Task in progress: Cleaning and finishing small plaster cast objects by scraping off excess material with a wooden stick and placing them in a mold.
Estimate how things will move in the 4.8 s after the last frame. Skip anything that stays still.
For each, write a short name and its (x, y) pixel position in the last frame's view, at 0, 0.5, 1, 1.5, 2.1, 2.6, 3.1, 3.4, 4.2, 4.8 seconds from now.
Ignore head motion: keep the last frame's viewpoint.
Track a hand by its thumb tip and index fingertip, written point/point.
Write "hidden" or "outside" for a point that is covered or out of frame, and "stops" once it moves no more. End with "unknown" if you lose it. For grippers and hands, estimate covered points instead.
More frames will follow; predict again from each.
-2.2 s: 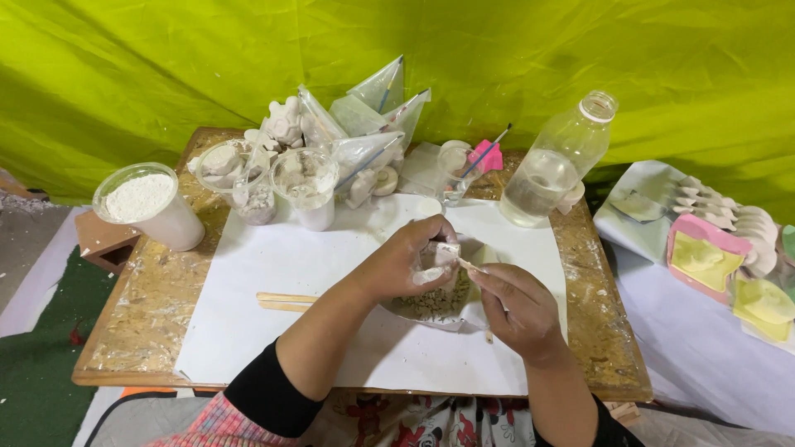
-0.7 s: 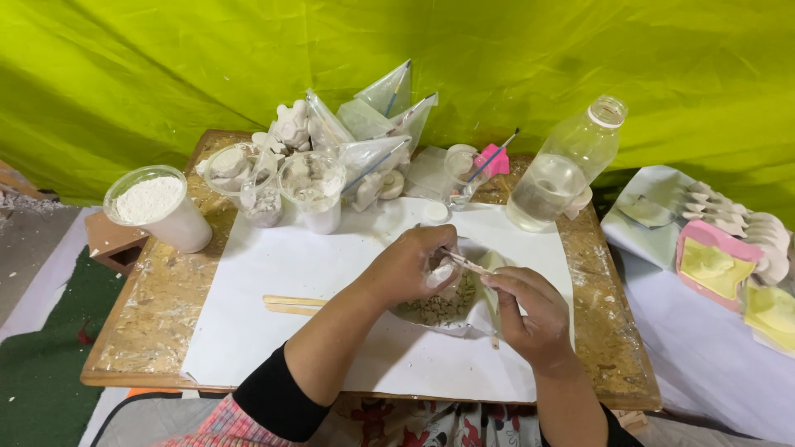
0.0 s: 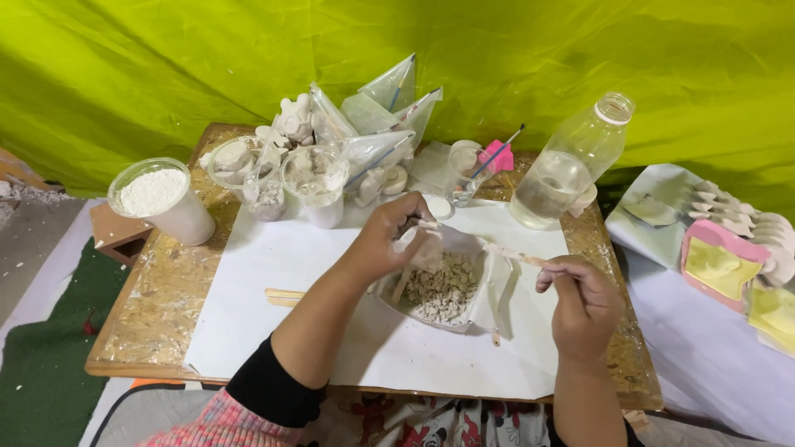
small plaster-coated plastic cup: (424, 247) (444, 267) (443, 261) (461, 275) (450, 274) (421, 245) (442, 262) (450, 263) (465, 274) (456, 274)
plaster-coated wooden stick: (519, 257) (484, 267) (494, 273) (489, 267) (476, 266) (521, 271) (489, 274) (490, 272) (490, 273) (482, 271)
left hand: (426, 229)/(425, 224) (446, 251)/(450, 244) (439, 234)/(448, 232) (468, 270)/(472, 249) (465, 267)/(456, 263) (429, 234)/(425, 228) (447, 231)/(444, 240) (451, 232)/(452, 238) (469, 277)/(464, 255) (470, 272)/(459, 257)
right hand: (558, 268)/(545, 270) (515, 274)/(500, 279) (537, 280)/(523, 288) (514, 276)/(501, 279) (507, 277)/(493, 288) (551, 279)/(534, 292) (533, 282)/(521, 298) (520, 282)/(506, 290) (507, 280)/(504, 279) (508, 284)/(506, 290)

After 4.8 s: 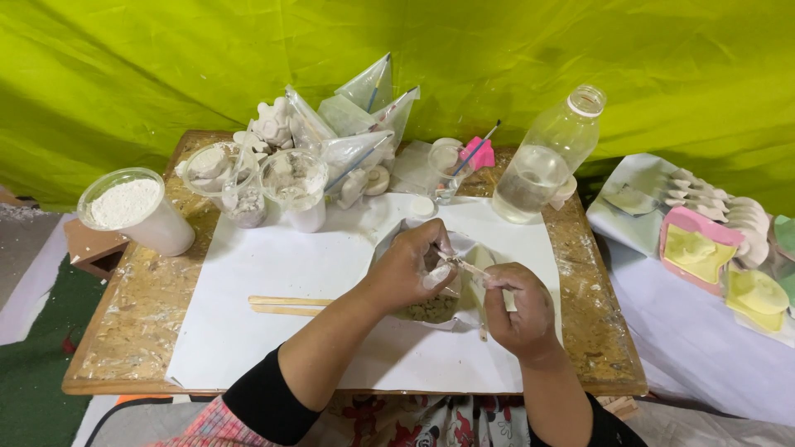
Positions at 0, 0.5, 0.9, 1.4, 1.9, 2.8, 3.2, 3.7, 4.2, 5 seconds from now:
small plaster-coated plastic cup: (441, 268) (414, 244) (430, 256) (414, 234) (415, 233) (420, 256) (415, 255) (414, 256) (403, 248) (416, 260)
plaster-coated wooden stick: (466, 264) (496, 262) (479, 271) (459, 271) (461, 272) (460, 251) (460, 249) (445, 264) (440, 273) (428, 280)
left hand: (454, 266)/(443, 251) (416, 232)/(413, 218) (427, 218)/(429, 230) (424, 211)/(405, 212) (381, 192)/(410, 213) (373, 192)/(414, 235) (365, 189)/(413, 232) (352, 192)/(411, 234) (330, 192)/(392, 225) (360, 194)/(401, 227)
right hand: (492, 276)/(490, 282) (532, 273)/(536, 281) (507, 278)/(510, 286) (489, 281)/(481, 290) (493, 283)/(488, 289) (493, 264)/(477, 265) (492, 263)/(478, 264) (474, 272)/(459, 269) (475, 277)/(458, 276) (449, 287)/(437, 282)

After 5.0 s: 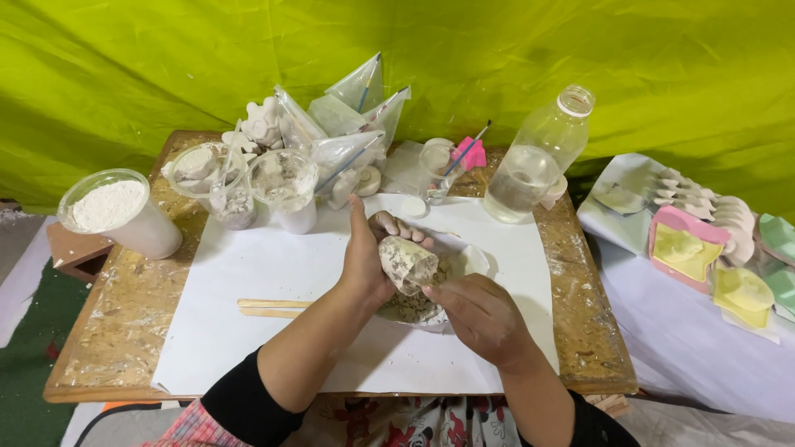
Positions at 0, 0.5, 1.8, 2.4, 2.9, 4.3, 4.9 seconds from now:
small plaster-coated plastic cup: (407, 263) (413, 259) (411, 250) (413, 255) (402, 246) (425, 263) (425, 265)
plaster-coated wooden stick: (420, 284) hidden (439, 270) (436, 274) (455, 268) (475, 285) (470, 285)
left hand: (350, 197)/(392, 231) (393, 209)/(393, 218) (390, 195)/(392, 210) (395, 204)/(396, 217) (377, 191)/(387, 205) (438, 250)/(437, 240) (436, 251)/(437, 249)
right hand: (440, 291)/(428, 286) (448, 278)/(425, 269) (465, 276)/(452, 277) (459, 278)/(445, 281) (474, 270)/(469, 269) (470, 280)/(467, 286) (466, 280)/(463, 288)

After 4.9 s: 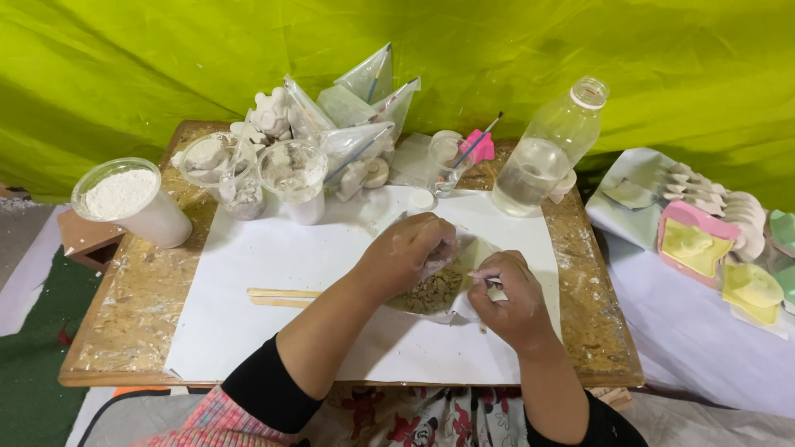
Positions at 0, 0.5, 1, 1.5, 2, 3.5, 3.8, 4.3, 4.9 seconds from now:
small plaster-coated plastic cup: (437, 256) (427, 251) (420, 245) (431, 262) (424, 244) (420, 232) (422, 242) (430, 249) (419, 243)
plaster-coated wooden stick: (482, 277) (475, 278) (481, 272) (501, 267) (486, 266) (451, 256) (466, 250) (464, 254) (456, 255)
left hand: (449, 242)/(450, 240) (445, 245)/(440, 232) (421, 214)/(411, 206) (456, 254)/(445, 249) (405, 195)/(409, 193) (392, 187)/(414, 209) (407, 190)/(415, 215) (423, 190)/(438, 218) (397, 187)/(415, 213)
right hand: (478, 272)/(475, 280) (481, 278)/(479, 284) (491, 271)/(487, 268) (494, 269)/(492, 265) (514, 269)/(511, 266) (477, 276)/(470, 268) (492, 260)/(479, 254) (486, 262)/(470, 254) (484, 263)/(469, 260)

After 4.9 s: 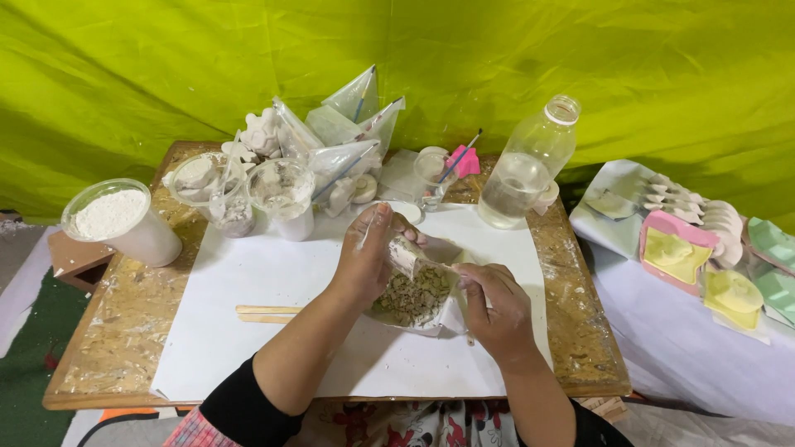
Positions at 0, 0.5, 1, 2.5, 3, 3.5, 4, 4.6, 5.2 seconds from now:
small plaster-coated plastic cup: (405, 256) (395, 241) (392, 238) (411, 260) (417, 255) (441, 288) (497, 225) (485, 229) (482, 229)
plaster-coated wooden stick: (441, 266) (449, 280) (490, 298) (474, 293) (473, 290) (468, 293) (521, 215) (500, 207) (489, 210)
white paper tray of plaster crumbs: (414, 289) (414, 289) (414, 289) (414, 289) (414, 289) (414, 289) (415, 284) (397, 282) (316, 284)
left hand: (382, 201)/(400, 226) (370, 195)/(386, 213) (369, 194)/(384, 216) (428, 241)/(410, 230) (394, 202)/(407, 215) (431, 245)/(435, 241) (370, 256)/(377, 211) (331, 255)/(350, 225) (261, 265)/(254, 251)
right hand: (468, 273)/(453, 270) (471, 298)/(462, 286) (518, 310)/(512, 305) (499, 314)/(495, 309) (502, 317)/(498, 312) (467, 303)/(467, 292) (520, 216)/(519, 210) (503, 198)/(501, 181) (511, 205)/(514, 192)

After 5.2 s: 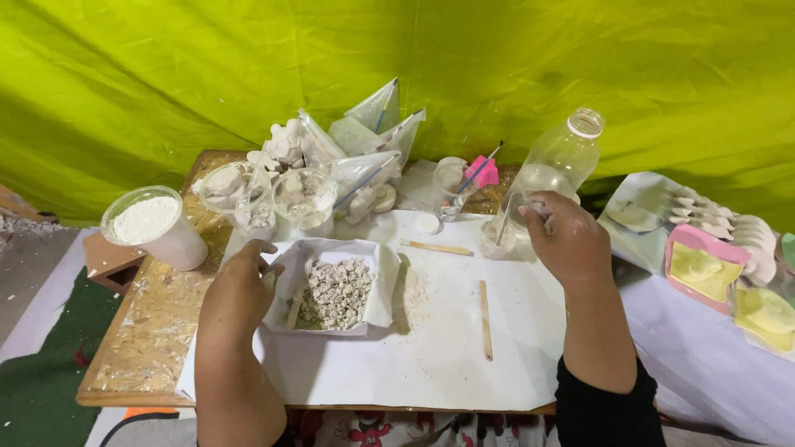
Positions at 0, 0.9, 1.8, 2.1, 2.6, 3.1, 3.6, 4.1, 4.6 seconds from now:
white paper tray of plaster crumbs: (333, 291) (305, 285) stops
wooden craft stick: (440, 248) (432, 245) (478, 305) (475, 306) (490, 311) (495, 317) (415, 299) hidden hidden
wooden craft stick: (486, 320) (486, 320) (486, 320) (485, 312) (510, 325) (521, 324) (426, 308) hidden hidden
left hand: (279, 270)/(273, 256) (251, 237)/(239, 232) (283, 249)/(278, 234) (290, 252)/(287, 232) (334, 269)/(337, 257) (481, 340)/(475, 308) (399, 287)/(399, 274) (296, 256)/(288, 263) (307, 272)/(306, 253)
right hand: (528, 215)/(531, 202) (449, 254)/(444, 238) (490, 332)/(495, 304) (470, 333)/(485, 321) (498, 332)/(498, 308) (506, 341)/(519, 328) (526, 340)/(535, 308) (525, 335)/(529, 308) (534, 327)/(535, 304)

